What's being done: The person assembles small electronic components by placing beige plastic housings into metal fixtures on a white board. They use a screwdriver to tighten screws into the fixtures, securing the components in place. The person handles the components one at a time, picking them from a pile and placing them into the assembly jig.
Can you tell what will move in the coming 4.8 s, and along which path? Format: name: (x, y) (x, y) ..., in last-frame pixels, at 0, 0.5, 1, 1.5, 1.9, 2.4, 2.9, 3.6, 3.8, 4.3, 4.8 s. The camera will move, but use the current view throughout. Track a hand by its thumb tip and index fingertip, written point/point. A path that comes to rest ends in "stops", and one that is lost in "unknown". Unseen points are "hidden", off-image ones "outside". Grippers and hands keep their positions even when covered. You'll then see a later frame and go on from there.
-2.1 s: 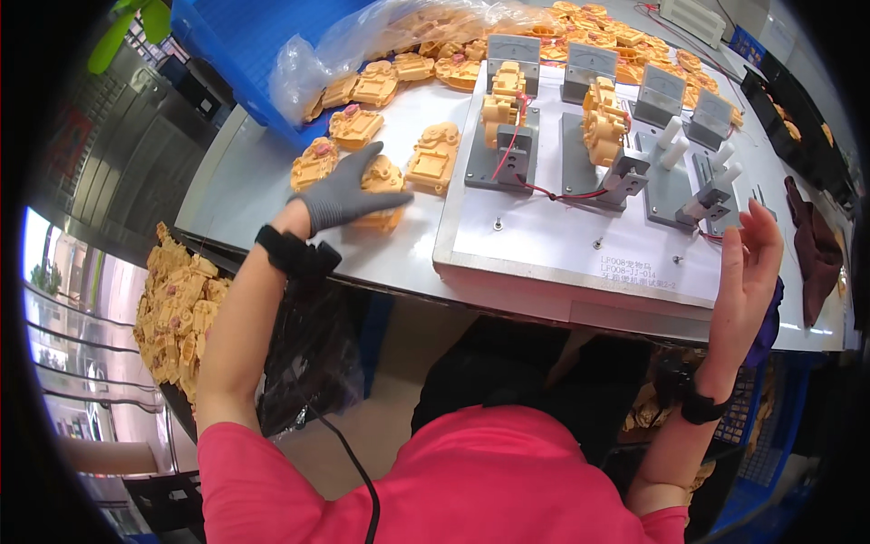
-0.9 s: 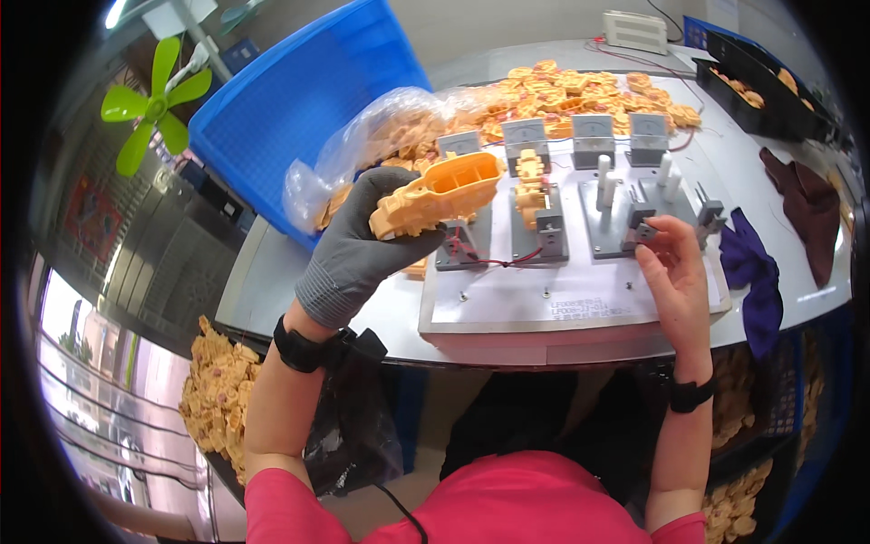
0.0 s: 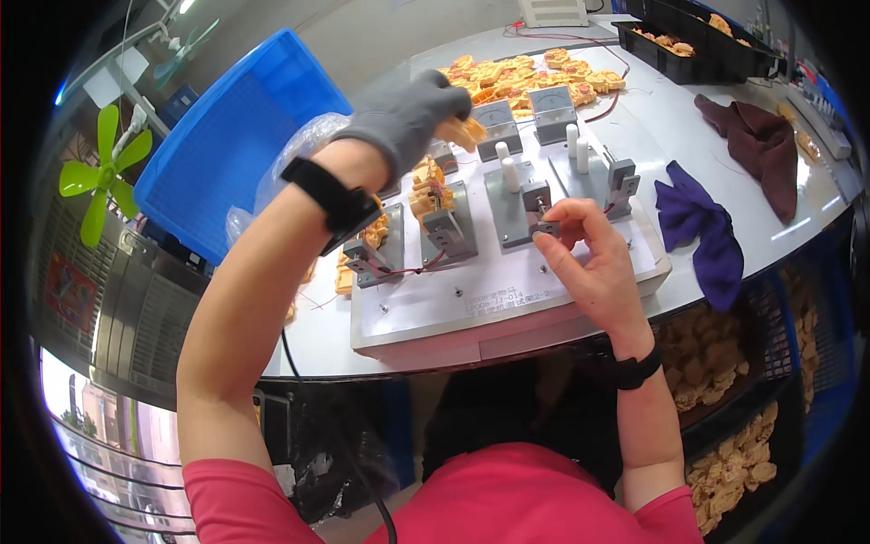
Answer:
beige plastic gearbox housing: (459, 131) (517, 183) (508, 170) stops
left hand: (434, 127)/(458, 114) (494, 183)/(551, 151) (335, 270)/(325, 208) (345, 335)/(336, 317) (336, 337)/(331, 321) (331, 342)/(328, 326) (332, 339)/(328, 324) (337, 337)/(331, 320) stops
right hand: (540, 243)/(550, 221) (537, 247)/(547, 223) (547, 240)/(555, 234) (556, 273)/(558, 263) (568, 279)/(563, 266) (566, 275)/(565, 265) (562, 265)/(558, 249) (492, 305)/(481, 292) (499, 305)/(482, 289) (480, 300)/(458, 282) (408, 318)/(394, 305)

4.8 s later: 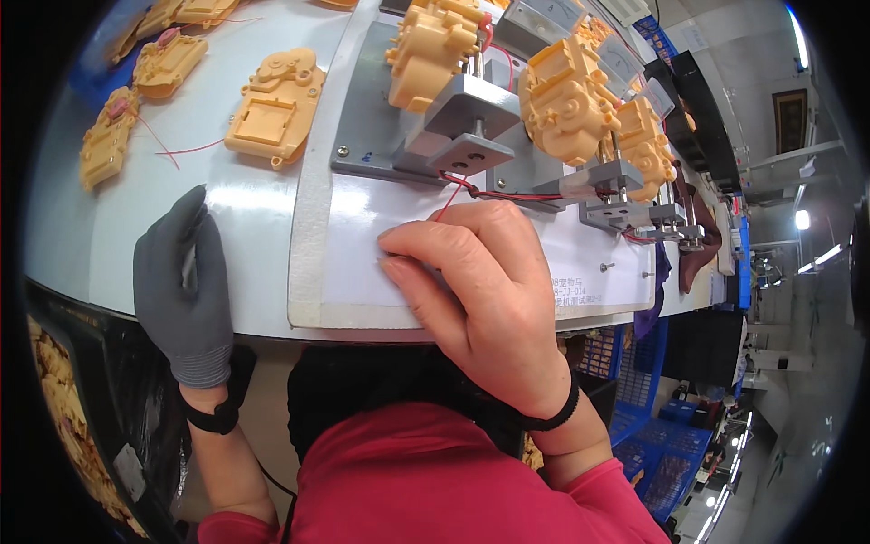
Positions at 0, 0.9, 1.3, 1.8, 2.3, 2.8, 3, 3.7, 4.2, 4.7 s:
left hand: (201, 231)/(198, 191) (180, 238)/(172, 204) (216, 258)/(211, 219) (377, 252)/(345, 219) (281, 231)/(282, 197) (327, 256)/(320, 231) (336, 256)/(333, 233) (330, 277)/(327, 251) (304, 282)/(306, 256) (301, 242)/(275, 209)
right hand: (402, 264)/(400, 239) (400, 298)/(411, 278) (514, 278)/(554, 270) (499, 271)/(521, 273) (500, 269)/(520, 262) (518, 274)/(533, 270) (570, 270)/(575, 262) (594, 282)/(601, 271) (584, 288)/(596, 282) (582, 285)/(603, 280)

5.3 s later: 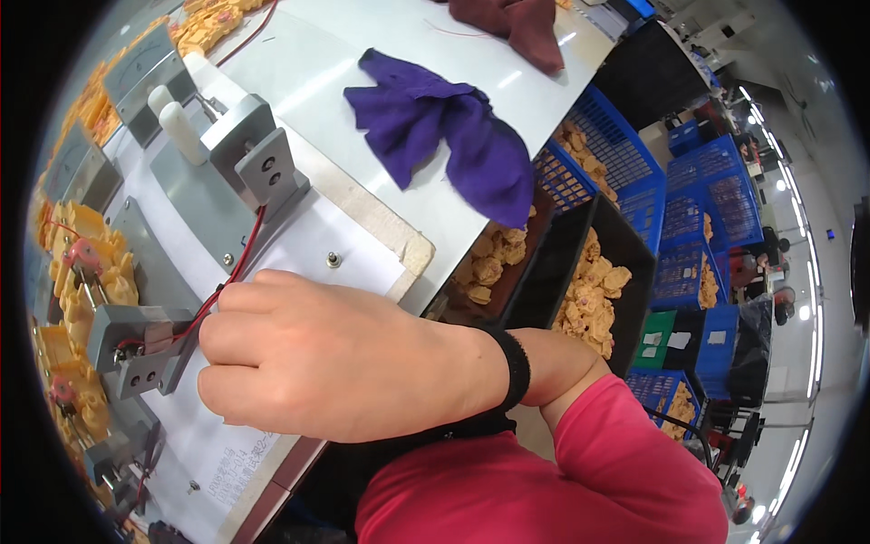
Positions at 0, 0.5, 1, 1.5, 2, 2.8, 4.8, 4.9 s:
beige plastic gearbox housing: (90, 269) (90, 269) (90, 269) (90, 269) (90, 269) (90, 269) (91, 276) (108, 272)
left hand: (175, 537)/(160, 523) outside/(167, 529) (179, 542)/(165, 526) (179, 540)/(169, 526) (163, 529)/(162, 523) (162, 529)/(166, 529) (79, 358)/(58, 220) (99, 324)/(104, 214)
right hand: (245, 408)/(254, 394) (260, 409)/(243, 401) (253, 402)/(241, 399) (244, 398)/(238, 392) (228, 403)/(248, 387) (229, 403)/(244, 395) (177, 386)/(125, 305) (165, 397)/(119, 337)

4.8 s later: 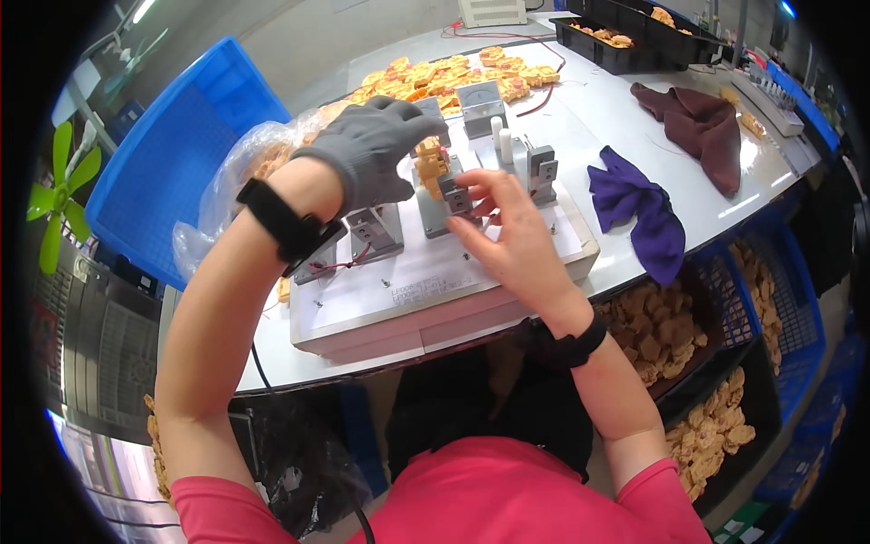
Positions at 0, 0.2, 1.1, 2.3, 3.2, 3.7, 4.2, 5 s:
beige plastic gearbox housing: (431, 166) (433, 174) (582, 335) hidden hidden hidden hidden hidden
left hand: (398, 185)/(434, 132) (415, 187)/(452, 150) (509, 349)/(573, 293) (333, 343)/(325, 318) (351, 359)/(333, 333) (359, 339)/(348, 314) stops
right hand: (457, 223)/(466, 179) (446, 223)/(452, 187) (562, 358)/(594, 313) (424, 295)/(414, 275) (434, 300)/(422, 282) (482, 266)/(471, 259) (476, 266)/(466, 262) (470, 272)/(457, 268)

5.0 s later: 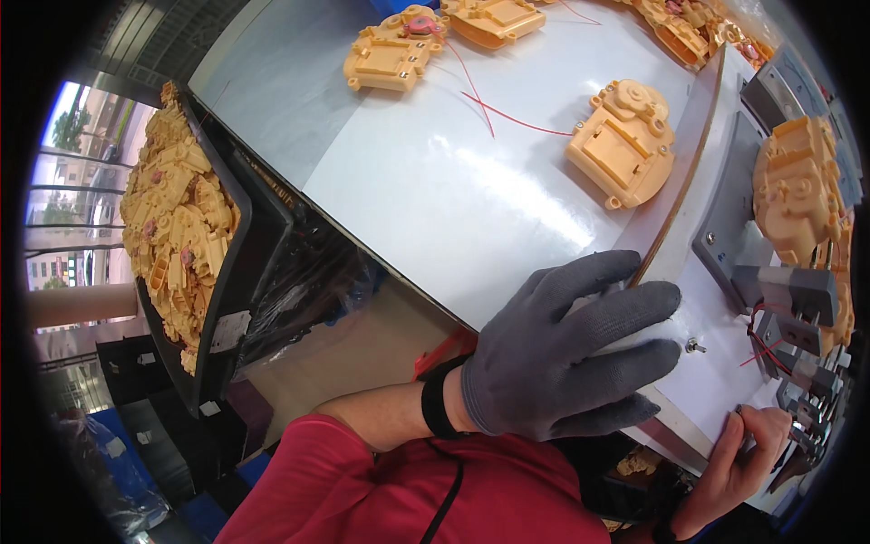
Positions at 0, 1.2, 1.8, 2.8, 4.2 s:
beige plastic gearbox housing: (832, 286) (832, 286) (832, 286) (832, 286) (786, 207)
left hand: (643, 415)/(664, 347) (607, 384)/(611, 324) (607, 386)/(611, 322) (601, 369)/(605, 310) (831, 283)/(825, 237)
right hand: (739, 421)/(744, 416) (713, 406)/(732, 407) (716, 404)/(735, 404) (717, 398)/(731, 401) (754, 402)/(793, 368)

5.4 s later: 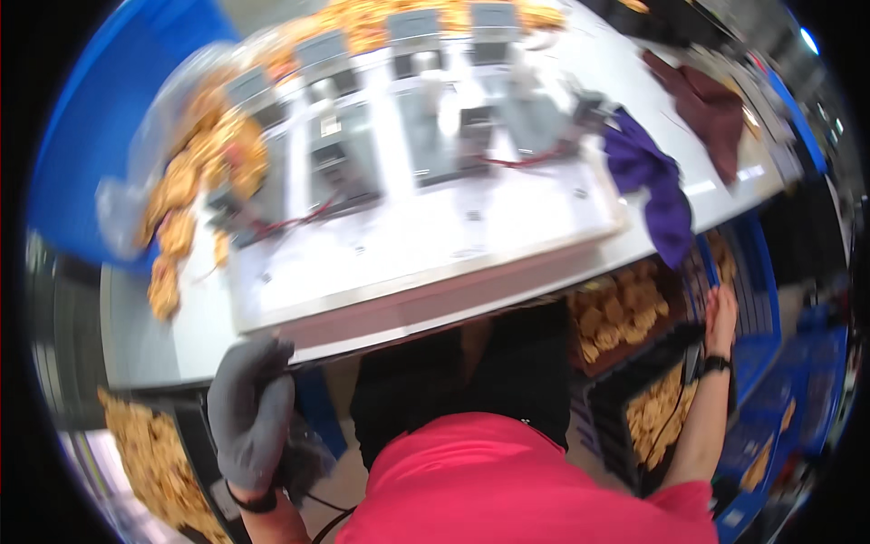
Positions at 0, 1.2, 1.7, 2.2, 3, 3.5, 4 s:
left hand: (281, 392)/(266, 340) (274, 324)/(249, 294) (275, 319)/(247, 290) (285, 322)/(252, 283) stops
right hand: (721, 290)/(718, 283) (324, 278)/(313, 266) (337, 261)/(324, 251) (329, 263)/(315, 251) (325, 262)/(314, 252) (325, 268)/(310, 259) (326, 269)/(312, 260)

